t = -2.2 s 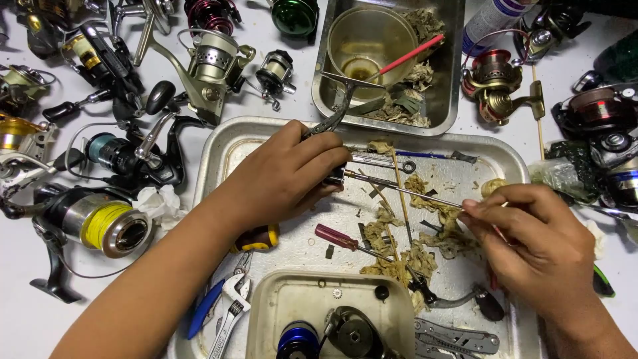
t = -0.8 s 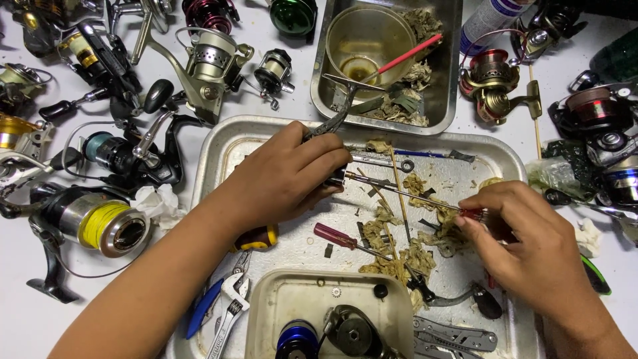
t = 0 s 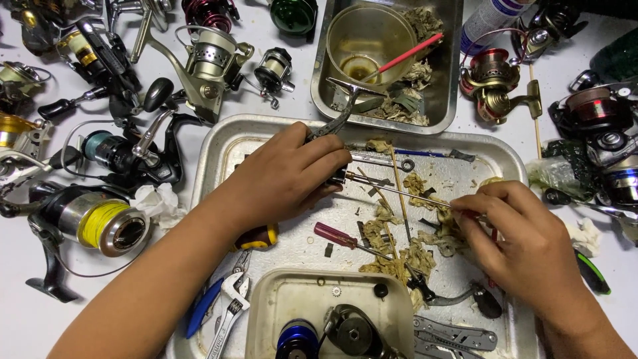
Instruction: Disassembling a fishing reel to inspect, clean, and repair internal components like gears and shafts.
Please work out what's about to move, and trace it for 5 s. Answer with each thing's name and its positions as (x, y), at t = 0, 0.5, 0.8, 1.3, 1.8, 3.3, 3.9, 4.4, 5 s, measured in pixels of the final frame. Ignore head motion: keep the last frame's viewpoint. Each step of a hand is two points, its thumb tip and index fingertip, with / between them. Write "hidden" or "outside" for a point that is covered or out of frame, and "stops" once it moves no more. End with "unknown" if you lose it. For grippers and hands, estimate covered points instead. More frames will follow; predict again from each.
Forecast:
dark fishing reel body with shaft: (331, 169) (329, 165) (330, 166) (340, 185) (339, 183) (339, 185) (336, 181) (327, 175) (329, 177)
long screwdriver with red and clear handle: (452, 208) (448, 212) (444, 215) (455, 230) (469, 231) (466, 228) (459, 231) (425, 231) (417, 221)
left hand: (340, 184)/(347, 154) (338, 180)/(343, 152) (341, 184)/(344, 155) (344, 202)/(353, 174) (347, 214)/(351, 175) (355, 210)/(358, 175) (352, 203)/(352, 168) (342, 193)/(341, 161) (341, 192)/(340, 165)
right hand: (463, 215)/(457, 203) (450, 222)/(447, 207) (451, 223)/(444, 210) (462, 233)/(458, 231) (476, 231)/(473, 231) (476, 232)/(468, 230) (471, 241)/(461, 232) (443, 256)/(431, 229) (447, 238)/(423, 217)

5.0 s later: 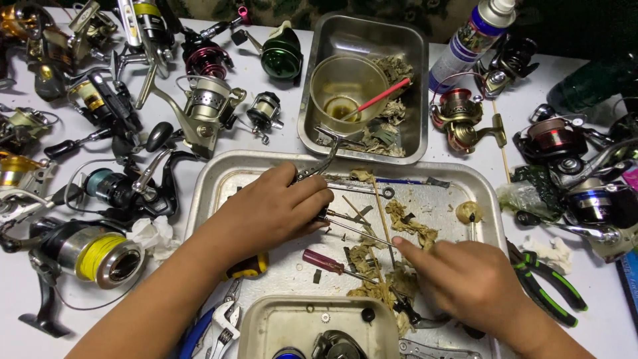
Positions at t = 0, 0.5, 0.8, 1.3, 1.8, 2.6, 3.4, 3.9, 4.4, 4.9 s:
long screwdriver with red and clear handle: (397, 246) (405, 247) (414, 249) (426, 239) stops
right hand: (425, 261)/(401, 242) (427, 262)/(408, 243) (442, 258)/(413, 249) (435, 250)/(438, 236) (440, 250)/(436, 236) (437, 251)/(436, 227) (441, 250)/(440, 237) (439, 248)/(440, 229) (435, 253)/(435, 232) (437, 253)/(433, 228)

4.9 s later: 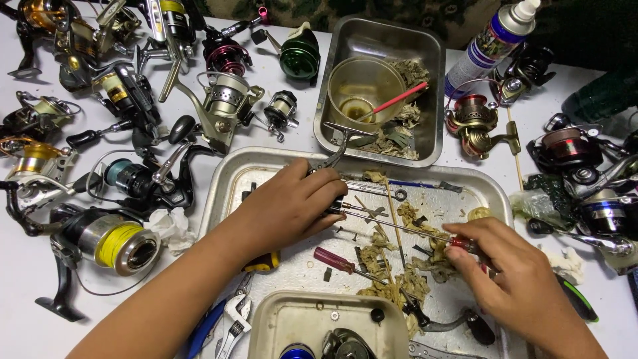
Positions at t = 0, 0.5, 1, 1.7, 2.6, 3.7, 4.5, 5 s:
dark fishing reel body with shaft: (329, 201) (329, 202) (328, 201) (332, 205) (336, 209) (322, 166) (369, 195) (369, 199)
long screwdriver with red and clear handle: (437, 236) (437, 237) (438, 237) (437, 238) (430, 239) (438, 276) (446, 285) (446, 285)
left hand: (341, 217)/(342, 190) (341, 217)/(343, 189) (341, 217)/(343, 188) (343, 220)/(344, 193) (346, 223)/(345, 200) (339, 176)/(343, 159) (389, 227)/(396, 155) (386, 228)/(398, 166)
right hand: (451, 255)/(446, 230) (456, 249)/(449, 244) (454, 248)/(449, 243) (444, 252)/(441, 229) (433, 247)/(431, 239) (430, 272)/(429, 262) (393, 226)/(382, 179) (404, 219)/(402, 187)

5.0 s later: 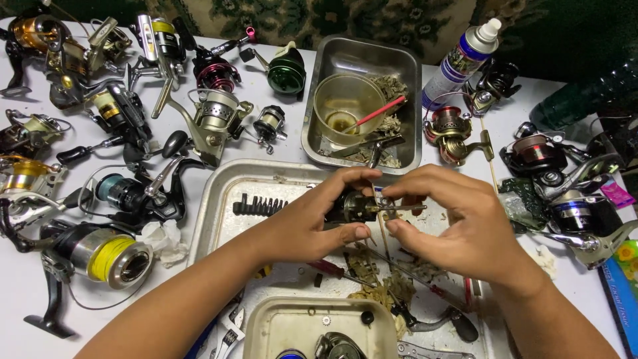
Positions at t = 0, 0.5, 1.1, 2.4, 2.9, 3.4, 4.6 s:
dark fishing reel body with shaft: (354, 205) (337, 184) (348, 192) (361, 206) (336, 172) stops
silver ring plate: (387, 205) (441, 212) hidden hidden (413, 254) stops
crumpled stained tissue: (403, 227) (403, 227) (403, 227) (403, 227) (403, 227) (404, 232) (424, 225)
left hand: (370, 231)/(380, 174) (353, 209)/(356, 158) (362, 219)/(355, 155) (372, 234)/(382, 183) (355, 192)/(358, 147) (355, 193)/(356, 149) (352, 189)/(353, 145)
right hand: (387, 223)/(384, 193) (444, 224)/(435, 202) (376, 236)/(379, 195) (380, 220)/(380, 196) (431, 219)/(421, 202) (419, 251)/(417, 245) (450, 227)/(438, 210)

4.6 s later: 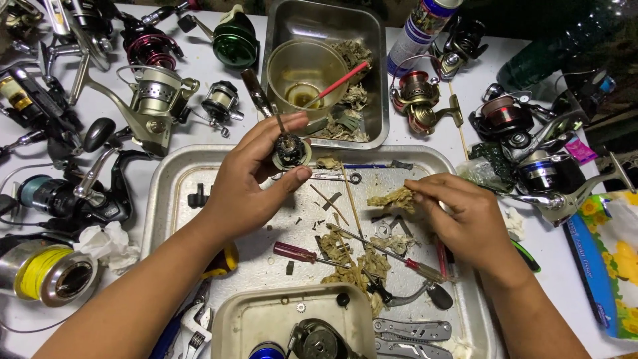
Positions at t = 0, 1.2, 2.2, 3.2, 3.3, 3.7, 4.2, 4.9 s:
dark fishing reel body with shaft: (289, 152) (281, 144) (284, 149) (285, 149) (285, 149) (282, 146) (278, 147) (274, 140)
screwdriver with magenta handle: (311, 257) (311, 257) (311, 257) (311, 257) (311, 257) (311, 257) (309, 259) (359, 186)
crumpled stained tissue: (393, 200) (384, 175) (378, 179) (391, 171) stops
left hand: (310, 169)/(308, 119) (303, 161)/(300, 113) (302, 166)/(302, 117) (304, 167)/(302, 117) (304, 166)/(302, 116) (301, 164)/(300, 116) (298, 164)/(297, 114) (290, 156)/(289, 109)
right hand: (420, 199)/(407, 182) (406, 171)/(397, 157) (398, 189)/(393, 177) (408, 185)/(413, 196) (417, 187)/(400, 167) (389, 236)/(374, 225) (311, 255)/(318, 246) (356, 208)/(355, 211)

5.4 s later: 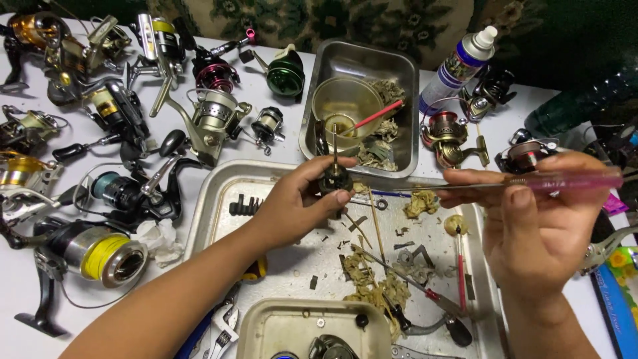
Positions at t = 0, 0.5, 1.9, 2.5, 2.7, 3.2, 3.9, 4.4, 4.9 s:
dark fishing reel body with shaft: (335, 179) (336, 186) (337, 195) (337, 199) (337, 198) (337, 199) (338, 192) (334, 187) (349, 217)
screwdriver with magenta handle: (518, 182) (461, 236) (403, 275) (404, 281) (404, 283) (404, 286) (478, 273) (379, 239) (368, 280)
left hand: (349, 195)/(355, 165) (353, 198)/(360, 172) (354, 215)/(349, 173) (355, 218)/(347, 173) (356, 219)/(348, 176) (356, 221)/(349, 178) (359, 214)/(358, 196) (356, 209)/(356, 168) (363, 243)/(371, 202)
right hand: (520, 186)/(540, 171) (453, 233)/(499, 220) (410, 293)/(385, 242) (418, 306)/(388, 250) (415, 307)/(388, 250) (426, 318)/(389, 251) (482, 300)/(469, 251) (372, 272)/(366, 226) (394, 239)/(390, 213)

